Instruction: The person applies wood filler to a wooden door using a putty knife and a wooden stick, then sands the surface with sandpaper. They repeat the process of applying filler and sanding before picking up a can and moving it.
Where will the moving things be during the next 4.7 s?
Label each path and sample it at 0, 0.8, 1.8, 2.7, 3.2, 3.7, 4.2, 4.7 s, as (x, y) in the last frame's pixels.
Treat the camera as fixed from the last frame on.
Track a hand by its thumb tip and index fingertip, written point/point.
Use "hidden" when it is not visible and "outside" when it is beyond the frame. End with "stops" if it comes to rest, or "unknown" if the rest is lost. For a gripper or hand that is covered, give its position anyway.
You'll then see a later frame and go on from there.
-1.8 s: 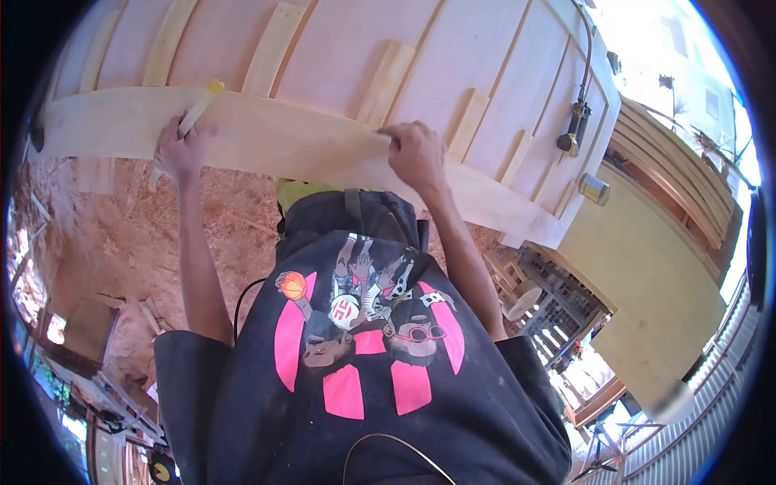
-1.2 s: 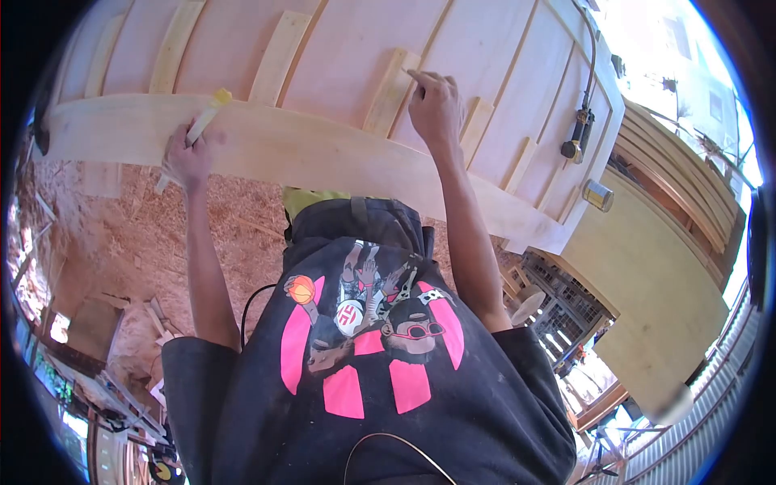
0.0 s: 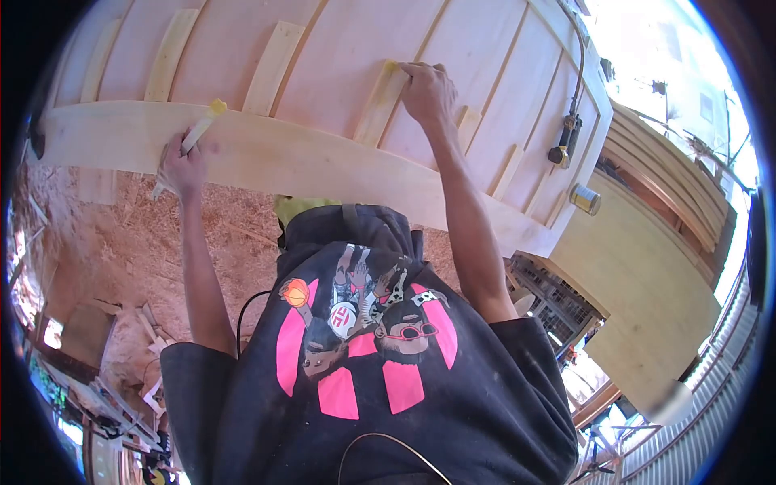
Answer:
wooden stick with yellow filler: (193, 139) (192, 137) (484, 226) (421, 242) (391, 235) (300, 194) (222, 130) (234, 103)
flat metal putty scraper: (405, 69) (407, 80) (483, 235) (475, 270) (458, 260) (369, 236) (316, 168) (304, 108)
left hand: (191, 130)/(187, 135) (192, 132)/(188, 134) (483, 227)/(477, 233) (413, 247)/(419, 229) (381, 249)/(383, 231) (282, 203)/(292, 184) (206, 145)/(222, 137) (217, 120)/(235, 112)
right hand: (413, 81)/(398, 66) (416, 89)/(404, 79) (458, 248)/(481, 236) (474, 276)/(481, 254) (461, 267)/(468, 241) (393, 230)/(385, 218) (310, 178)/(319, 136) (291, 152)/(280, 109)

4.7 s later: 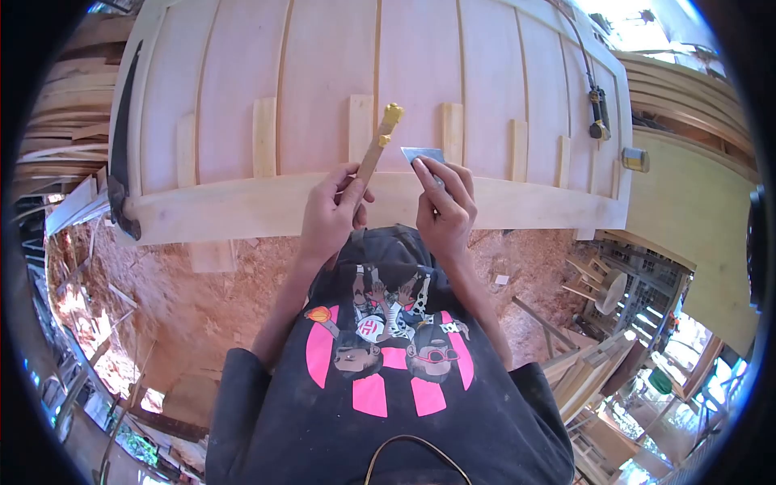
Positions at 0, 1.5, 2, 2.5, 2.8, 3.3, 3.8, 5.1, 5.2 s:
wooden stick with yellow filler: (367, 165) (259, 188) (260, 188) (262, 186) (262, 183) (258, 185) (262, 183) (274, 166) (274, 175)
flat metal putty scraper: (424, 159) (371, 175) (370, 179) (367, 170) (374, 162) (369, 136) (389, 133) (396, 166) (391, 172)
left hand: (361, 179)/(368, 172) (257, 198)/(261, 191) (258, 197)/(261, 189) (261, 197)/(263, 190) (261, 194)/(265, 188) (257, 194)/(260, 187) (262, 193)/(267, 188) (275, 177)/(280, 177) (273, 185)/(278, 184)
right hand: (422, 191)/(412, 163) (373, 186)/(362, 180) (375, 183)/(366, 176) (377, 178)/(365, 169) (384, 165)/(371, 162) (366, 169)/(364, 171) (392, 166)/(385, 167) (402, 171)/(381, 163) (397, 177)/(379, 168)

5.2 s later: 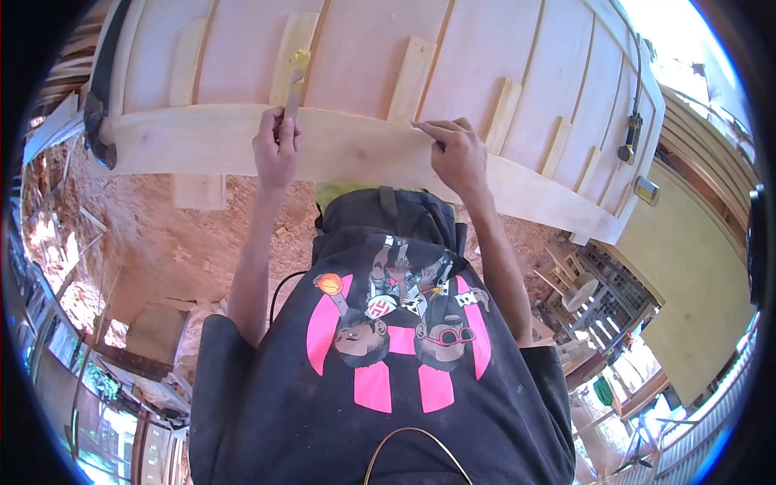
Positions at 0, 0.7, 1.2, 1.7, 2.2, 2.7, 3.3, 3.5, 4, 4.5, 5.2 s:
wooden stick with yellow filler: (292, 104) (304, 106) (365, 95) (303, 95) (293, 109) stops
flat metal putty scraper: (434, 135) (434, 114) (432, 98) (442, 140) (430, 131) (420, 119) (422, 95) (415, 93) (430, 95) (424, 105) (423, 92)
left hand: (290, 117)/(294, 117) (305, 119)/(311, 120) (360, 110)/(369, 113) (305, 108)/(310, 110) (291, 121)/(295, 119) unknown
right hand: (440, 142)/(421, 126) (436, 124)/(422, 97) (430, 130)/(414, 99) (443, 144)/(426, 128) (434, 139)/(419, 126) (431, 128)/(413, 120) (424, 125)/(406, 122) (417, 123)/(400, 120) (432, 123)/(416, 119) (426, 135)/(406, 125) (414, 125)/(400, 123)

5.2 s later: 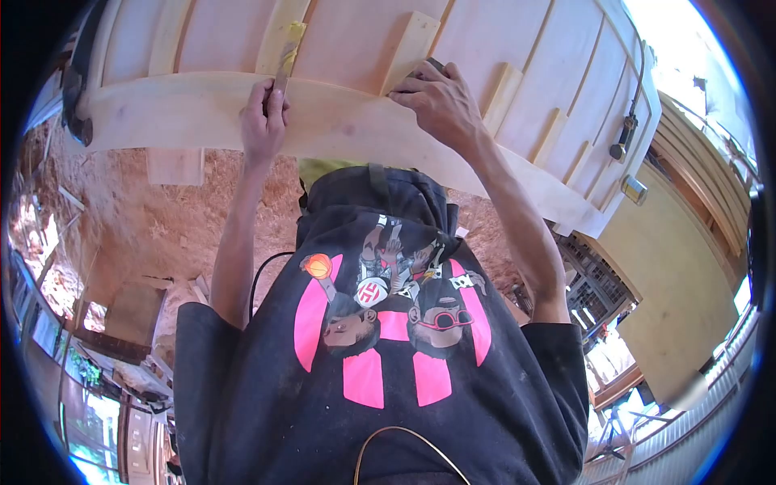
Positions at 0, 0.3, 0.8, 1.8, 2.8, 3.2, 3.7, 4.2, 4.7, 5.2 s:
wooden stick with yellow filler: (281, 80) (280, 80) (281, 81) (282, 83) (283, 82) (284, 80) (283, 81) (282, 82) (317, 63) (356, 48)
flat metal putty scraper: (426, 69) (443, 68) (436, 70) (472, 43) (441, 32) (445, 29) (451, 34) (445, 35) (399, 36) (433, 37)
left hand: (277, 88)/(283, 88) (276, 90)/(281, 89) (276, 90)/(281, 90) (277, 94)/(281, 91) (280, 93)/(283, 93) (280, 93)/(283, 92) (278, 94)/(282, 93) (278, 95)/(281, 93) (316, 73)/(323, 76) (351, 62)/(358, 67)
right hand: (413, 102)/(398, 99) (427, 100)/(411, 100) (449, 77)/(425, 67) (474, 40)/(459, 7) (446, 39)/(433, 28) (449, 39)/(433, 28) (463, 46)/(443, 29) (456, 46)/(437, 32) (414, 65)/(391, 36) (429, 79)/(415, 41)

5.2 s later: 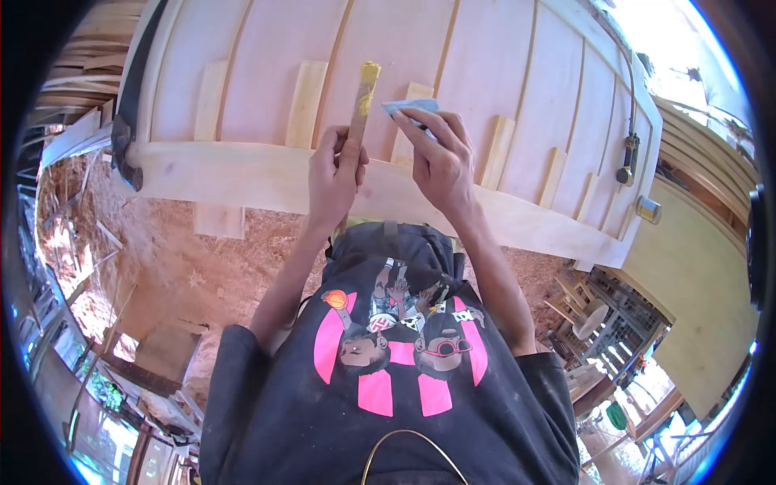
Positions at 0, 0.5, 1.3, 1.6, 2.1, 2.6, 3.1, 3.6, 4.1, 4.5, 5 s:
wooden stick with yellow filler: (358, 126) (214, 137) (201, 153) (201, 152) (200, 149) (201, 149) (200, 150) (199, 150) (199, 152) (197, 152) (277, 142)
flat metal putty scraper: (412, 110) (362, 124) (326, 105) (332, 100) (320, 120) (311, 129) (336, 124) (330, 138) (343, 135) (327, 123) (301, 104)
left hand: (355, 138)/(362, 141) (219, 148)/(225, 145) (201, 158)/(206, 154) (201, 158)/(206, 153) (200, 157)/(205, 152) (201, 156)/(206, 151) (199, 157)/(206, 152) (199, 157)/(205, 152) (199, 158)/(205, 154) (195, 157)/(201, 155) (271, 141)/(283, 144)
right hand: (416, 145)/(398, 117) (368, 130)/(346, 118) (337, 110)/(319, 107) (336, 113)/(317, 111) (333, 129)/(313, 127) (326, 139)/(306, 137) (347, 147)/(324, 145) (341, 139)/(322, 136) (352, 140)/(332, 126) (309, 144)/(305, 141) (308, 147)/(279, 122)

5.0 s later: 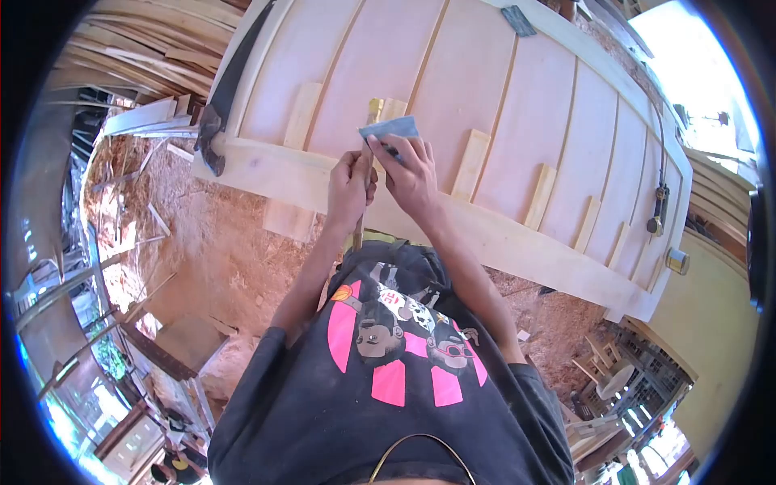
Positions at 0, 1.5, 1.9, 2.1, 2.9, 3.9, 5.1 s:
wooden stick with yellow filler: (366, 158) (281, 157) stops
flat metal putty scraper: (392, 131) (372, 177) (374, 174) (373, 168) (393, 173) (390, 165) (416, 167)
left hand: (362, 155)/(370, 160) (278, 164)/(282, 162) stops
right hand: (391, 165)/(374, 141) (380, 180)/(374, 172) (376, 180)/(371, 172) (374, 180)/(370, 175) (381, 157)/(387, 155) (393, 177)/(386, 168) (415, 166)/(408, 164)

